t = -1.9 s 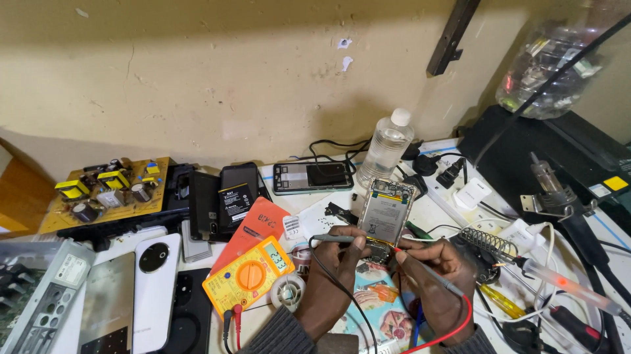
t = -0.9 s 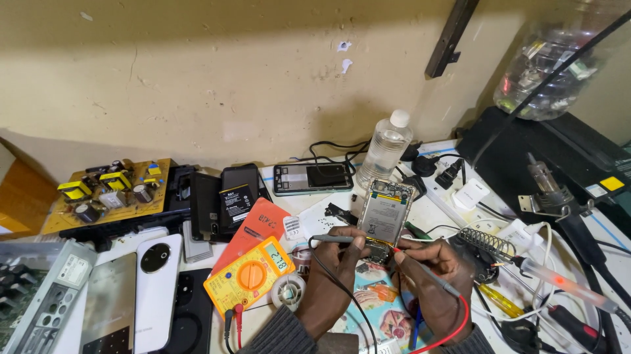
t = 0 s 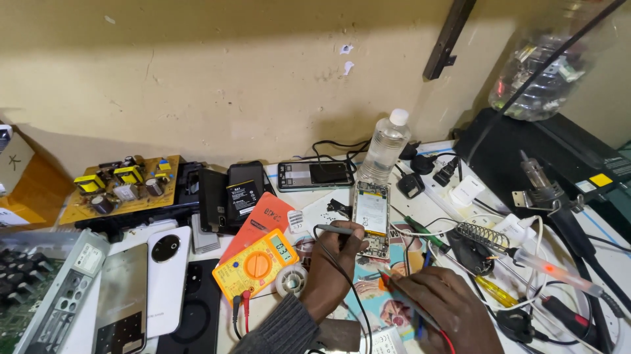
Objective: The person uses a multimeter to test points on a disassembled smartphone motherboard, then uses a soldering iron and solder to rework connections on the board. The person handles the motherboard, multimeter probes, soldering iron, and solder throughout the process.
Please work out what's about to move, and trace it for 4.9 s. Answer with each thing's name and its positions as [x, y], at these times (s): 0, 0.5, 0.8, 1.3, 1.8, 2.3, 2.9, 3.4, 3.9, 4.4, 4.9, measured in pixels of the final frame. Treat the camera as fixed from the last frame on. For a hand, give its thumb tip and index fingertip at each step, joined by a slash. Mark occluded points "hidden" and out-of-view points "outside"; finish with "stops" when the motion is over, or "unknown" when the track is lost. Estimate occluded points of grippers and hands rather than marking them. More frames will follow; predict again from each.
black-lead multimeter probe: [338, 230] [341, 228] [341, 229] [316, 209] [343, 332] [359, 321] stops
soldering iron with clear handle: [545, 267] [545, 267] [547, 268] [576, 280] [504, 243] [504, 246] [483, 252] [462, 256] [449, 262] [446, 242] [423, 243]
short thin black wire: hidden hidden hidden hidden hidden [414, 253] [416, 254] [413, 257] [407, 244] [374, 258] [373, 268]
left hand: [361, 231]/[364, 232] [365, 230]/[366, 234] [364, 233]/[367, 237] [342, 220]/[350, 222] [339, 293]/[376, 284] [410, 318]/[423, 322] [394, 256]/[396, 253] [414, 260]/[415, 255] [399, 255]/[394, 250] [366, 222]/[360, 232] [376, 226]/[372, 233]
right hand: [412, 304]/[394, 278] [526, 278]/[529, 282] [550, 265]/[544, 256] [560, 256]/[575, 260] [486, 227]/[492, 220] [484, 231]/[476, 222] [445, 258]/[455, 225] [418, 261]/[436, 232] [406, 264]/[422, 242] [418, 244]/[423, 223] [390, 257]/[403, 218]

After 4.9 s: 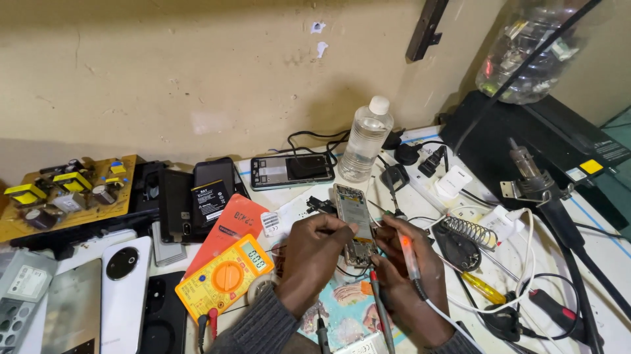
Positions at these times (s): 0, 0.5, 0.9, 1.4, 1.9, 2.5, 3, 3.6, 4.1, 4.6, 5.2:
opened smartphone with exposed board: [355, 222] [380, 224] [376, 232] [378, 233] [378, 232] [382, 235] [382, 236] [382, 236] stops
soldering iron with clear handle: [406, 246] [440, 228] [439, 237] [438, 240] [494, 304] [483, 298] [481, 299] [485, 300] [480, 300] [497, 303] [492, 304]
short thin black wire: [353, 274] [364, 281] [367, 290] [371, 288] [384, 285] stops
left hand: [356, 227]/[351, 235] [368, 241]/[362, 247] [372, 258]/[364, 268] [378, 259]/[377, 266] stops
right hand: [371, 261]/[385, 217] [392, 238]/[427, 200] [390, 242]/[421, 208] [406, 240]/[420, 210] [475, 290]/[468, 279] [464, 286]/[455, 281] [464, 287]/[455, 279] [464, 286]/[455, 279] [459, 289]/[454, 278] [479, 290]/[471, 282] [470, 290]/[461, 281]

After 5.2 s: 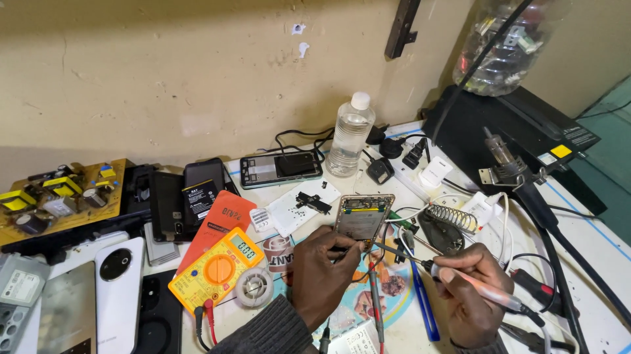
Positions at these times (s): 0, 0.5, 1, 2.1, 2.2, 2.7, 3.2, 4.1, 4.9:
soldering iron with clear handle: [468, 281] [459, 279] [455, 284] [454, 281] [454, 281] [455, 279] [456, 280] [453, 281] [453, 285]
right hand: [448, 269]/[441, 262] [440, 266]/[434, 260] [432, 271]/[432, 262] stops

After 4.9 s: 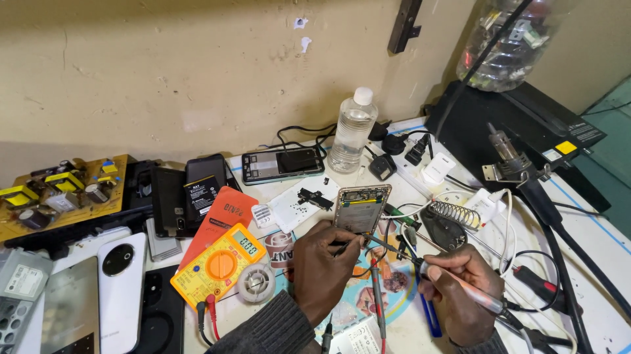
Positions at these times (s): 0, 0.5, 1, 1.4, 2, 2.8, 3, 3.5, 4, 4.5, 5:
opened smartphone with exposed board: [360, 211] [360, 211] [359, 211] [358, 209] [347, 206] [397, 223] [396, 222] [398, 223] [393, 227] [393, 226] [385, 213]
soldering iron with clear handle: [455, 283] [454, 283] [451, 285] [459, 278] [479, 262] [453, 250] [452, 254] [454, 254] [444, 255] [441, 254] [433, 242]
left hand: [357, 235]/[360, 241] [358, 236]/[361, 241] [360, 236]/[361, 239] [358, 236]/[361, 240] [356, 232]/[356, 241] [377, 255]/[379, 245] [391, 259]/[392, 252] [387, 258]/[401, 270] [363, 239]/[347, 238] [374, 248]/[372, 243] [355, 237]/[359, 235]
right hand: [431, 266]/[431, 260] [431, 266]/[432, 261] [428, 267]/[429, 265] [440, 269]/[438, 263] [465, 249]/[459, 234] [415, 245]/[433, 214] [412, 247]/[431, 217] [415, 245]/[434, 218] [407, 249]/[427, 222] [406, 246]/[427, 221] [396, 237]/[416, 211]

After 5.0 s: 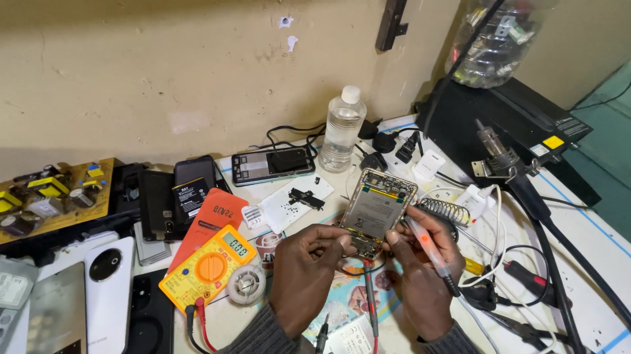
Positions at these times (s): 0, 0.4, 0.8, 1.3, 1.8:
opened smartphone with exposed board: [376, 212] [366, 216] [359, 214] [357, 212] [355, 211]
soldering iron with clear handle: [424, 240] [415, 238] [405, 235] [395, 238] [386, 263]
short thin black wire: [359, 273] [348, 281] [344, 283] stops
left hand: [346, 237]/[350, 235] [345, 238]/[341, 244] [346, 240]/[343, 244] [349, 242]/[343, 247] [347, 247]/[345, 252]
right hand: [388, 236]/[408, 210] [383, 234]/[399, 210] [372, 237]/[390, 208] [361, 245]/[384, 207] [366, 250]/[367, 232]

